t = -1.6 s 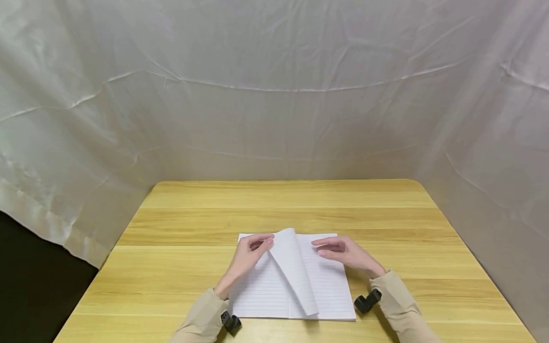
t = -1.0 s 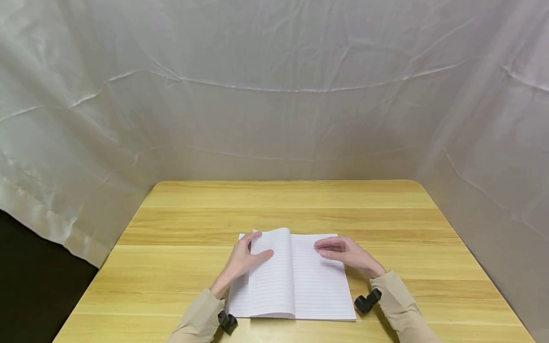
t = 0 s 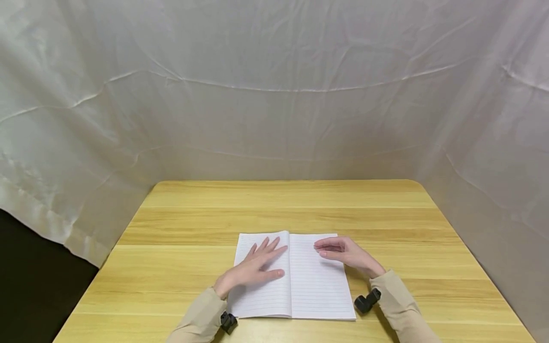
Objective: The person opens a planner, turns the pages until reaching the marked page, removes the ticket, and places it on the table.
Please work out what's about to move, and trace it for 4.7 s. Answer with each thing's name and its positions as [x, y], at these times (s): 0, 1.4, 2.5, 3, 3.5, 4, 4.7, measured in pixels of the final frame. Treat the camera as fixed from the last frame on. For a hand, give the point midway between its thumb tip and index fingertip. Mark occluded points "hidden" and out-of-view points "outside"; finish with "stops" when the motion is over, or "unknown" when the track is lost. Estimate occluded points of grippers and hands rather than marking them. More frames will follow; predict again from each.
right hand: [319, 249] [330, 236] [331, 237] [332, 235] [332, 233] [327, 237] [309, 247]

